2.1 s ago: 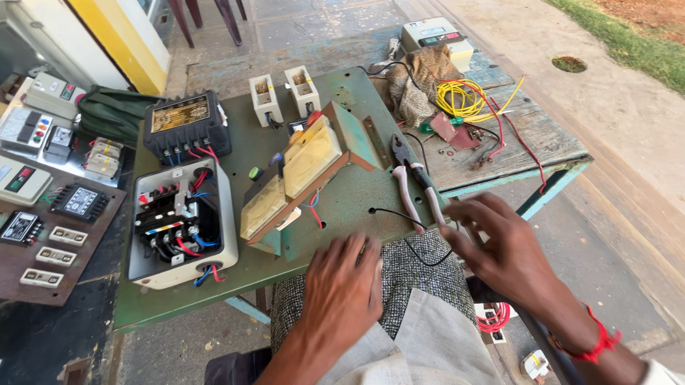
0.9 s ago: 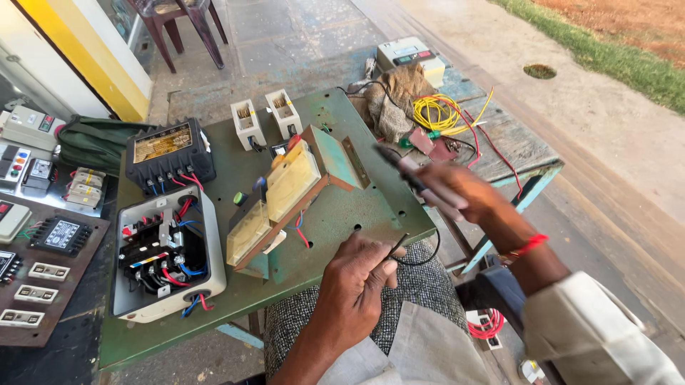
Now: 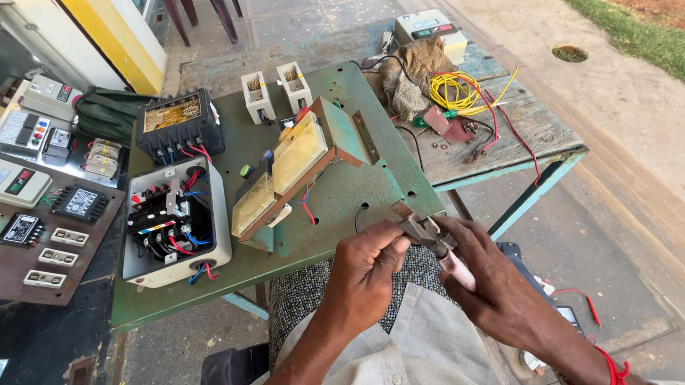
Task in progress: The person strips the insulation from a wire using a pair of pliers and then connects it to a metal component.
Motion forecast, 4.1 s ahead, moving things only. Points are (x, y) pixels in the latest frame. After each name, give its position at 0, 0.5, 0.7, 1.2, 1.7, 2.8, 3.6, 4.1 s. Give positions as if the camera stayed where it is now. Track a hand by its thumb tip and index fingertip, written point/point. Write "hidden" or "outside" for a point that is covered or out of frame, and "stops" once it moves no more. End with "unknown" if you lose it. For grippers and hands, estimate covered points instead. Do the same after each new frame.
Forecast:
pink-handled pliers: (437, 246) (439, 244) (435, 252) (428, 250) (428, 251) (422, 271) (435, 263) (423, 268)
black wire: (364, 219) (408, 229) (403, 220) (401, 228) (402, 229) (350, 216) (362, 223) (350, 217)
left hand: (407, 239)/(421, 232) (408, 234)/(412, 229) (396, 231)/(404, 234) (403, 238)/(410, 243) (401, 235)/(406, 234) (392, 250)/(395, 238) (409, 251)/(421, 248) (385, 257)/(393, 244)
right hand: (441, 271)/(436, 221) (436, 291)/(437, 276) (447, 312)/(415, 261) (427, 295)/(426, 237) (431, 300)/(421, 293) (432, 333)/(405, 278) (436, 276)/(443, 224) (431, 331)/(402, 282)

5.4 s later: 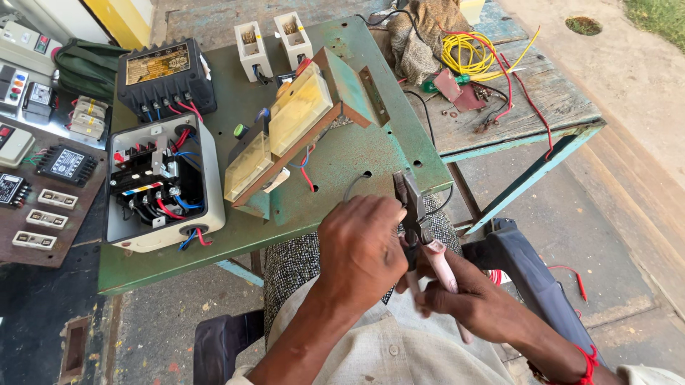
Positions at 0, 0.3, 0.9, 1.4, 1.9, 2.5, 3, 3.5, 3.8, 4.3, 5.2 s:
pink-handled pliers: (423, 241) (424, 238) (435, 231) (439, 240) (442, 246) (511, 222) (469, 213) (496, 187) (530, 163) (491, 174) (503, 202)
black wire: (351, 187) (349, 186) (355, 186) (360, 188) (347, 183) (450, 178) (383, 148) (381, 138) (446, 146) (427, 134) (449, 155)
left hand: (390, 225)/(397, 216) (383, 218)/(397, 208) (405, 211)/(405, 197) (407, 224)/(417, 222) (406, 210)/(410, 207) (410, 159)/(437, 172) (414, 119)/(429, 114) (412, 119)/(413, 125) (400, 95)/(407, 97) (401, 97)/(417, 110) (435, 168)/(439, 157)
right hand: (427, 304)/(399, 260) (433, 301)/(404, 245) (433, 281)/(429, 250) (441, 255)/(440, 214) (450, 273)/(424, 255) (510, 186)/(497, 175) (452, 174)/(455, 176) (436, 169)/(461, 174) (500, 145)/(500, 153) (464, 164)/(470, 160) (517, 135)/(498, 147)

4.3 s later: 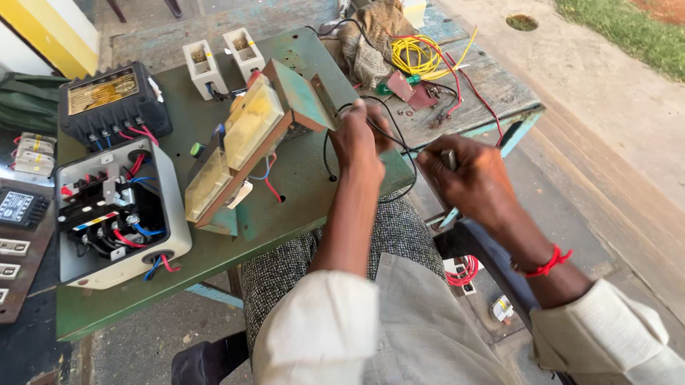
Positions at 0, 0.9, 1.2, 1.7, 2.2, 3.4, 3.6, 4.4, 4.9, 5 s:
pink-handled pliers: (448, 166) (463, 191) (463, 162) (432, 187) (423, 185) (438, 201) (454, 175) (450, 162) (461, 186) (462, 182)
black wire: (385, 134) (405, 152) (392, 156) (393, 153) (395, 164) (337, 170) (400, 153) (333, 129) (330, 116) (333, 87)
left hand: (356, 100)/(374, 111) (394, 166)/(397, 155) (383, 165)/(390, 157) (381, 171)/(385, 151) (393, 174)/(395, 161) (414, 169)/(415, 164) (391, 153)/(377, 155) (367, 96)/(380, 100) (393, 79)/(401, 87) (360, 83)/(369, 88)
right hand: (422, 159)/(428, 154) (468, 127)/(452, 139) (458, 145)/(450, 148) (435, 226)/(422, 174) (425, 216)/(421, 191) (438, 150)/(403, 165) (442, 129)/(424, 128) (394, 155)/(418, 162) (426, 211)/(437, 213) (408, 227)/(413, 219)

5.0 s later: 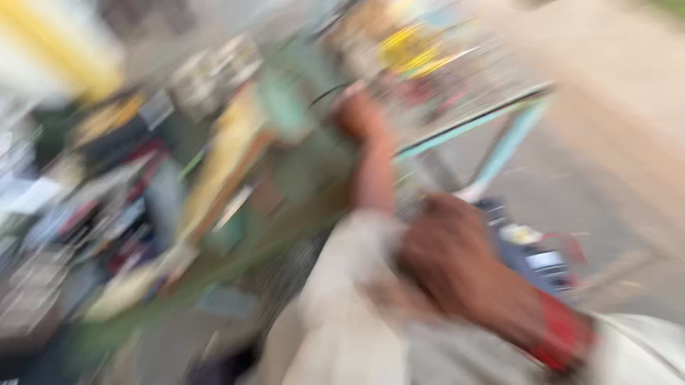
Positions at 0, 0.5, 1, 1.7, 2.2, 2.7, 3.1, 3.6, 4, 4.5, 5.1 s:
pink-handled pliers: (456, 179) (456, 158) (472, 167) (470, 190) (452, 168) (430, 167) (423, 179) (423, 182) (432, 182) (427, 200) (443, 164)
black wire: (326, 95) (339, 95) (355, 114) (405, 162) (394, 148) (316, 173) (315, 166) (314, 167) (330, 152) (332, 140) (356, 139)
left hand: (352, 88)/(362, 92) (357, 86)/(372, 87) (415, 170)/(404, 172) (391, 190)/(399, 160) (381, 169)/(390, 144) (390, 153)/(392, 154) (391, 166)/(393, 155) (389, 170)/(393, 163) (404, 175)/(416, 168) (403, 178)/(399, 178) (371, 151)/(371, 163)
right hand: (404, 229)/(410, 220) (425, 153)/(436, 150) (445, 169)/(449, 170) (467, 140)/(456, 154) (449, 204)/(428, 162) (446, 202)/(436, 144) (418, 213)/(415, 198) (424, 224)/(420, 202) (434, 199)/(433, 162) (419, 220)/(423, 221) (422, 126)/(413, 130)

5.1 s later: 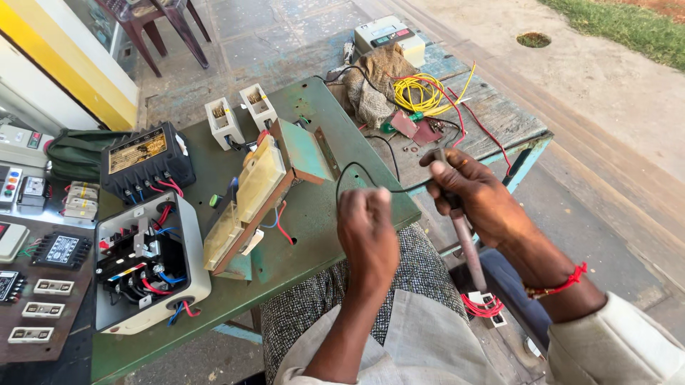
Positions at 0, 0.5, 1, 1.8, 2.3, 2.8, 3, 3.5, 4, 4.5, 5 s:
pink-handled pliers: (454, 203) (427, 200) (457, 202) (473, 202) (471, 209) (499, 201) (488, 199) (471, 223) (442, 215) (434, 218) (439, 226)
black wire: (369, 176) (386, 178) (339, 184) (353, 143) (361, 149) (359, 157) (355, 158) (350, 157) (347, 163) (348, 164) (354, 164)
left hand: (384, 189)/(383, 200) (350, 136)/(366, 143) (363, 134)/(374, 141) (370, 128)/(371, 130) (429, 196)/(424, 173) (409, 212)/(419, 197) (402, 211)/(413, 185) (396, 211)/(409, 179) (388, 196)/(398, 176) (390, 207)/(399, 195) (398, 206)/(406, 197)
right hand: (433, 167)/(423, 170) (401, 206)/(407, 203) (382, 199)/(399, 196) (430, 192)/(432, 176) (436, 170)/(436, 177) (516, 116)/(507, 135) (521, 144)/(494, 167) (462, 196)/(450, 202) (443, 256)/(432, 226) (440, 256)/(433, 204) (440, 270)/(421, 234)

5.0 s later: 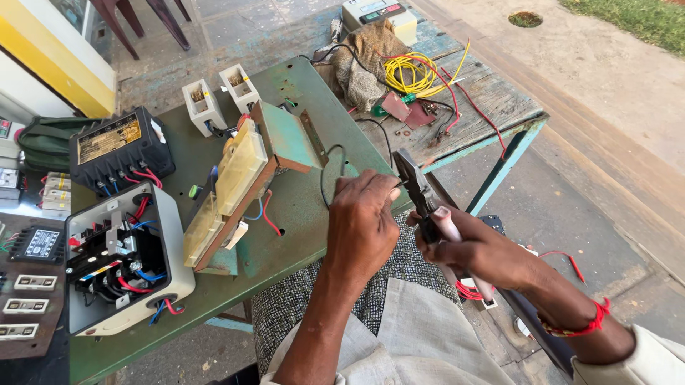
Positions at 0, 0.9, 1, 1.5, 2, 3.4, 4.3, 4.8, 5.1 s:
pink-handled pliers: (430, 212) (420, 216) (421, 214) (420, 213) (428, 219) (472, 186) (479, 160) (419, 124) (386, 120)
black wire: (341, 150) (339, 152) (340, 151) (350, 166) (356, 152) (353, 141) (335, 125) (334, 130) (333, 130)
left hand: (389, 192)/(396, 183) (387, 203)/(393, 197) (387, 205)/(394, 193) (394, 194)/(393, 198) (395, 193)/(386, 186) (387, 109)/(397, 111) (345, 123)/(355, 128) (350, 135)/(358, 136) (346, 135)/(354, 137)
right hand: (432, 257)/(412, 220) (415, 260)/(408, 235) (418, 256)/(408, 227) (413, 250)/(412, 230) (417, 172)/(393, 178) (414, 184)/(431, 181) (445, 85)/(448, 120) (354, 117)/(364, 106) (393, 135)/(398, 132)

